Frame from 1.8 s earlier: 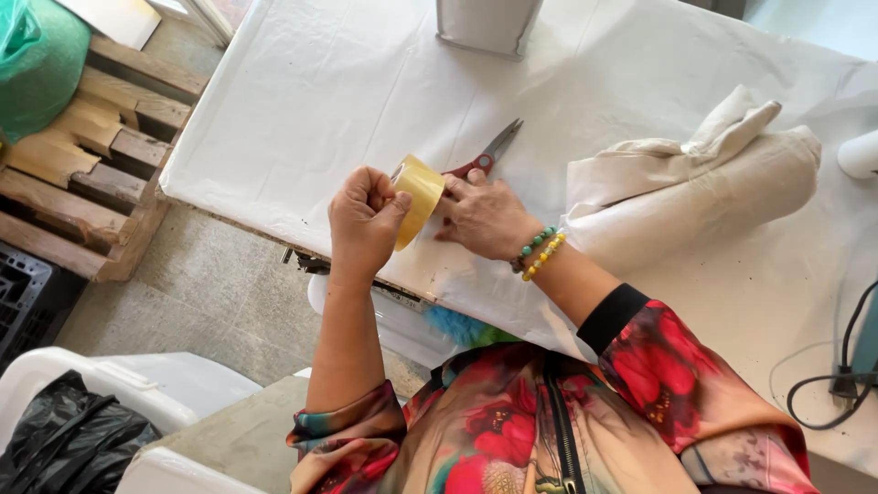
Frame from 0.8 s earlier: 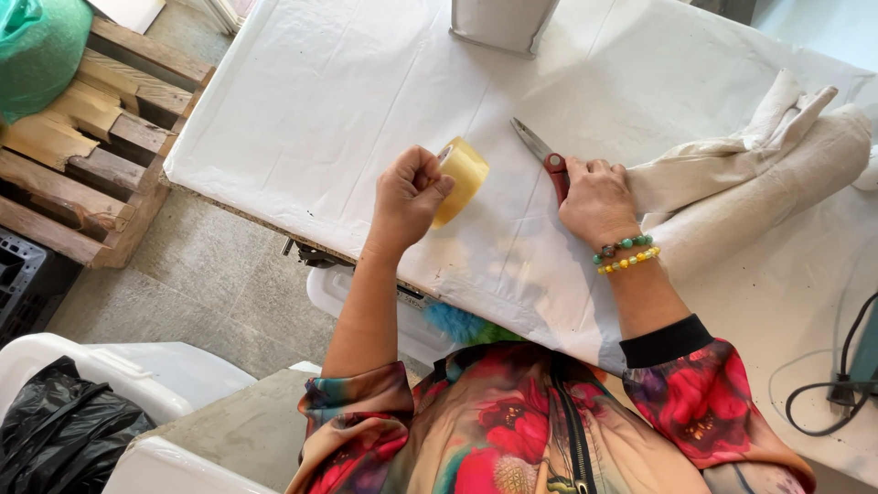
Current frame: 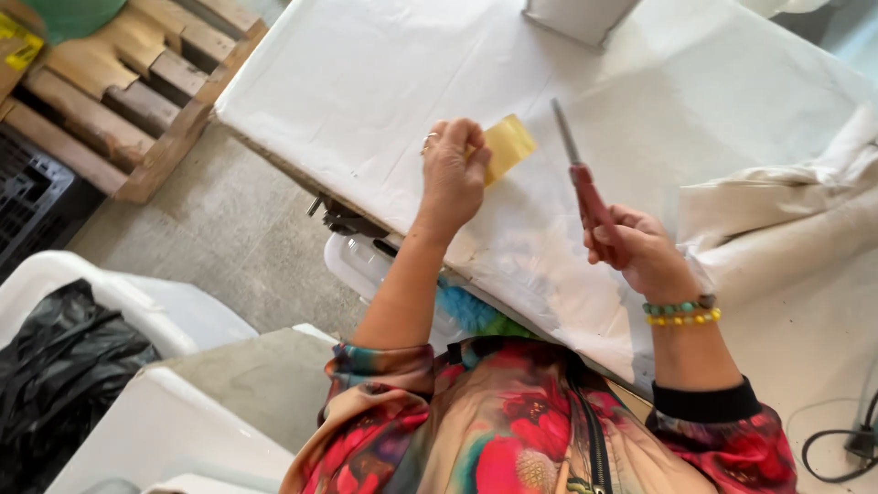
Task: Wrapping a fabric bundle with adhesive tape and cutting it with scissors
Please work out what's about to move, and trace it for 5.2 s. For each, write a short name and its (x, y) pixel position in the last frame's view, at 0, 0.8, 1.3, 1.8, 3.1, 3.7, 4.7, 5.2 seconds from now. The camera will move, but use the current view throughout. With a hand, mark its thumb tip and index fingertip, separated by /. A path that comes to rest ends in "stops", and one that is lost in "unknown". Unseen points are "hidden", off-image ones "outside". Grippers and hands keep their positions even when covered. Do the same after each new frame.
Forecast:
roll of clear yellowish tape: (503, 148) (513, 166) (517, 163) (514, 160) (610, 215) (638, 207) (653, 230) (681, 212)
red-handled scissors: (583, 185) (561, 217) (554, 208) (587, 176) (595, 163) stops
left hand: (487, 154)/(479, 147) (502, 173)/(497, 169) (500, 168)/(497, 165) (501, 162)/(491, 160) (595, 189)/(577, 178) (592, 144)/(587, 143) (701, 187)/(705, 147) (672, 269)/(662, 241)
right hand: (596, 230)/(590, 226) (616, 253)/(562, 256) (603, 241)/(552, 252) (580, 218)/(592, 223) (591, 244)/(637, 192) (611, 232)/(676, 203) (669, 192)/(675, 196) (753, 144)/(746, 165)

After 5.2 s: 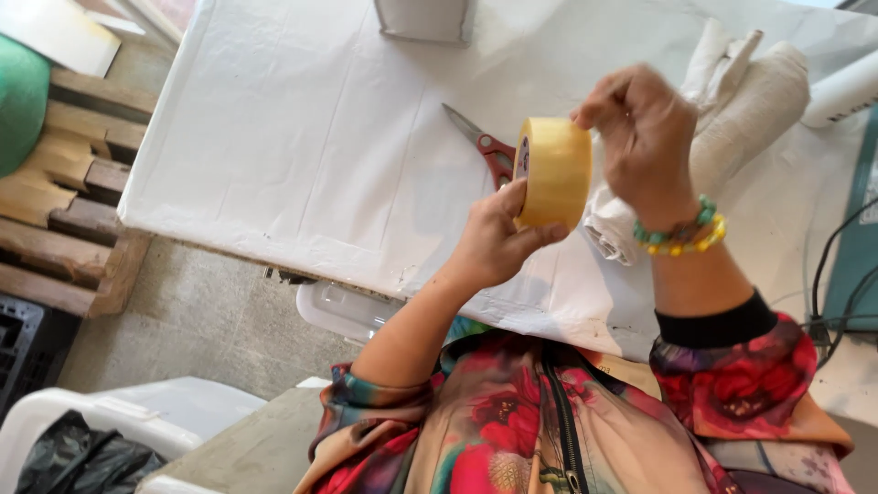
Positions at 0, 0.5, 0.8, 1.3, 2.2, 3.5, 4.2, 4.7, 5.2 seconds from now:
roll of clear yellowish tape: (553, 174) (558, 197) (545, 181) (501, 176) (549, 180) (535, 212) (522, 216) (429, 187) (459, 153)
left hand: (565, 229)/(552, 205) (552, 259)/(552, 233) (544, 241)/(542, 206) (519, 235)/(512, 204) (551, 243)/(545, 222) (553, 251)/(515, 192) (531, 252)/(493, 199) (405, 206)/(414, 164) (417, 158)/(467, 131)
right hand: (584, 93)/(589, 113) outside/(751, 33) (800, 67)/(793, 69) (663, 175)/(663, 160) (725, 135)/(733, 127) (566, 171)/(570, 174) (616, 170)/(603, 187) (635, 237)/(617, 248) (638, 263)/(615, 268)

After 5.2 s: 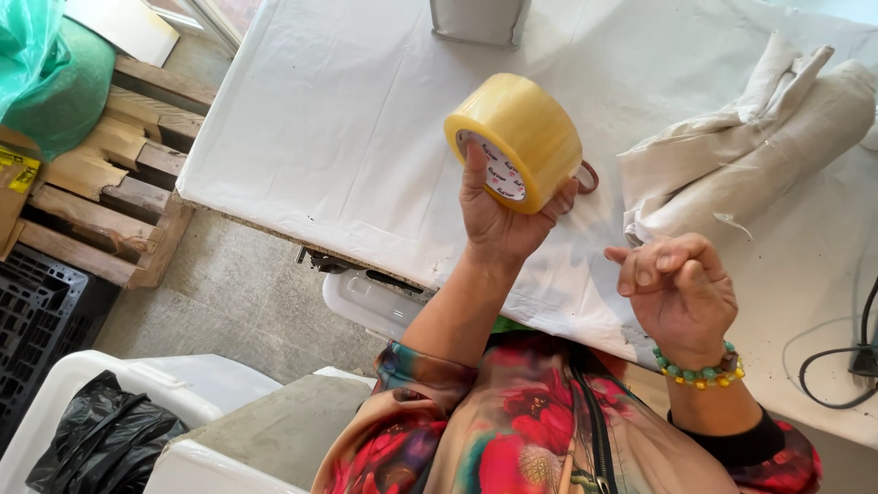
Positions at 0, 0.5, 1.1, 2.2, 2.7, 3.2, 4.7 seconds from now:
roll of clear yellowish tape: (513, 143) (555, 146) (620, 258) (811, 236) (846, 222) (846, 215) (848, 213)
left hand: (472, 144)/(522, 122) (513, 145)/(563, 124) (611, 246)/(592, 178) (681, 73)/(707, 54) (701, 56)/(715, 65) (692, 62)/(711, 65) (700, 70)/(716, 51)
right hand: (691, 262)/(665, 267) (677, 258)/(664, 255) (715, 213)/(684, 233) (772, 265)/(850, 190) (833, 230)/outside (833, 221)/(876, 154) (839, 223)/outside

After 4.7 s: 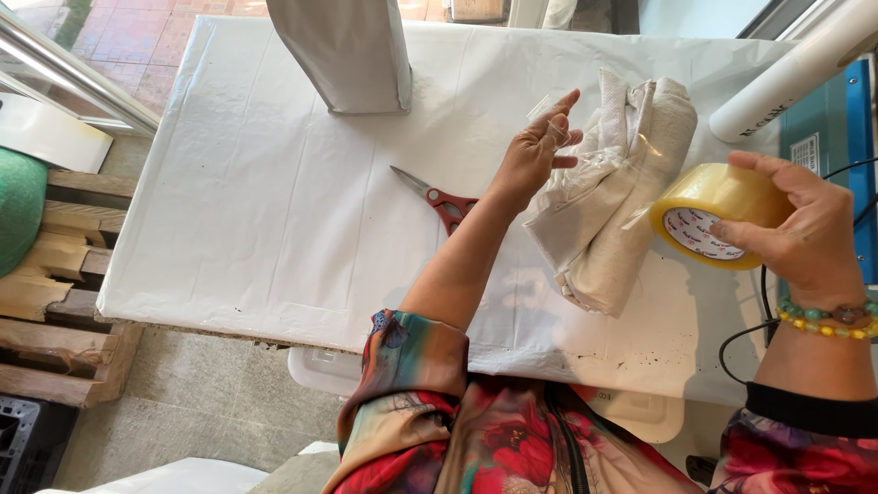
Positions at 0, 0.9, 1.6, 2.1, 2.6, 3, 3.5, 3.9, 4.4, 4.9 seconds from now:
roll of clear yellowish tape: (716, 217) (709, 210) (701, 221) (701, 214) (703, 221) (704, 221) (659, 212) (640, 191) (655, 198) (699, 189)
rolled cream fabric bundle: (617, 192) (617, 192) (615, 198) (620, 190) (630, 188) (630, 184) (626, 173) (566, 175) (571, 193) (583, 191)
left hand: (563, 116)/(576, 95) (567, 132)/(575, 123) (552, 155)/(566, 162) (578, 163)/(546, 137) (585, 172)/(590, 156) (601, 160)/(576, 156) (620, 195)/(597, 104) (544, 189)/(524, 122) (552, 203)/(541, 138) (551, 209)/(557, 157)
right hand: (712, 227)/(734, 164) (719, 218)/(715, 157) (718, 220)/(698, 163) (717, 219)/(697, 164) (720, 226)/(702, 173) (718, 228)/(696, 174) (670, 219)/(657, 179) (657, 204)/(645, 152) (688, 208)/(665, 158) (722, 195)/(733, 140)

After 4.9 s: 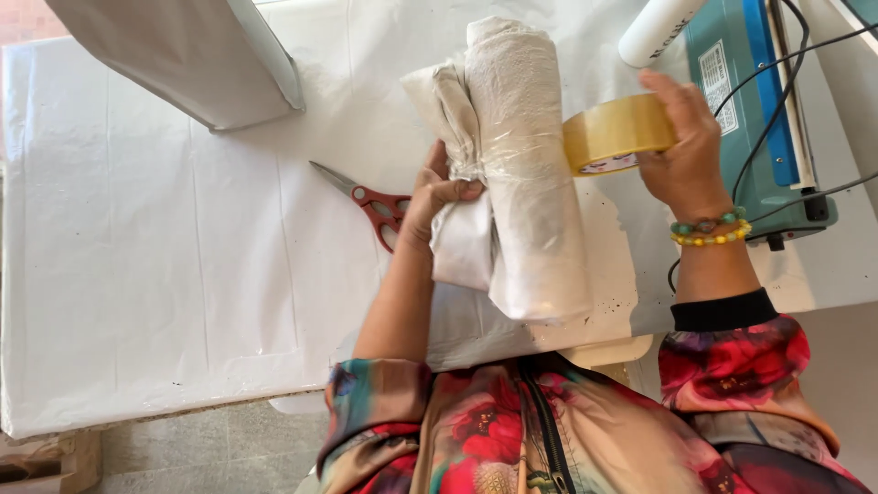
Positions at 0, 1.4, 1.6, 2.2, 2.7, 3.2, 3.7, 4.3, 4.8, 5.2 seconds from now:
roll of clear yellowish tape: (619, 134) (562, 134) (509, 131) (459, 124) (434, 103) (459, 176) (504, 171) (506, 155) (504, 154) (511, 158)
red-handled scissors: (368, 199) (368, 199) (368, 199) (368, 199) (368, 199) (368, 199) (368, 199) (402, 229) (285, 233) (300, 245)
rolled cream fabric bundle: (505, 172) (499, 155) (454, 169) (390, 163) (403, 141) (420, 124) (455, 126) (450, 124) (450, 124) (463, 108)
left hand: (479, 192)/(472, 133) (451, 172)/(465, 140) (460, 174)/(481, 146) (508, 239)/(467, 194) (406, 171)/(368, 79) (412, 159)/(390, 109) (466, 187)/(422, 84) (400, 225)/(336, 178) (364, 224)/(313, 182) (462, 139)/(451, 84)
right hand: (642, 135)/(640, 79) (557, 143)/(533, 103) (484, 145)/(489, 107) (414, 111)/(433, 95) (423, 98)/(414, 66) (443, 167)/(435, 125) (481, 155)/(477, 130) (481, 140)/(474, 124) (478, 139)/(472, 123) (486, 142)/(482, 122)

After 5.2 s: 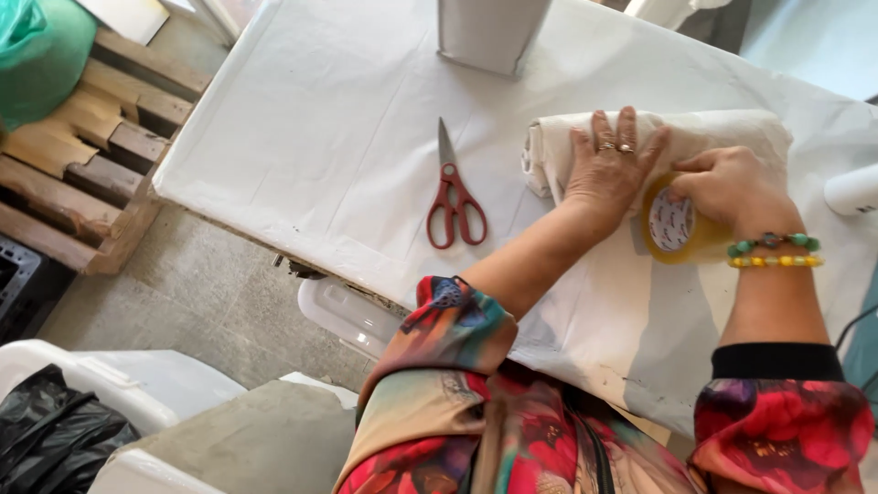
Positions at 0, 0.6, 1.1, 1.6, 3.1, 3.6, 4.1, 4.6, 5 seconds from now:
roll of clear yellowish tape: (682, 218) (702, 219) (649, 226) (653, 224) (652, 242) (675, 257) (721, 274) (666, 257) (654, 253)
rolled cream fabric bundle: (658, 154) (664, 156) (645, 159) (651, 161) (656, 161) (713, 165) (709, 175) (675, 172) (675, 172)
left hand: (638, 178)/(664, 128) (661, 148)/(671, 120) (625, 148)/(626, 134) (620, 162)/(653, 120) (634, 114)/(631, 143) (667, 122)/(685, 140) (625, 172)/(666, 178) (598, 220)/(624, 222) (591, 189)/(630, 197)
right hand: (672, 191)/(673, 174) (682, 193)/(690, 178) (649, 232)/(697, 188) (655, 215)/(683, 176) (648, 232)/(676, 199) (678, 245)/(717, 219) (721, 273)/(758, 220) (672, 245)/(692, 203) (643, 239)/(677, 198)

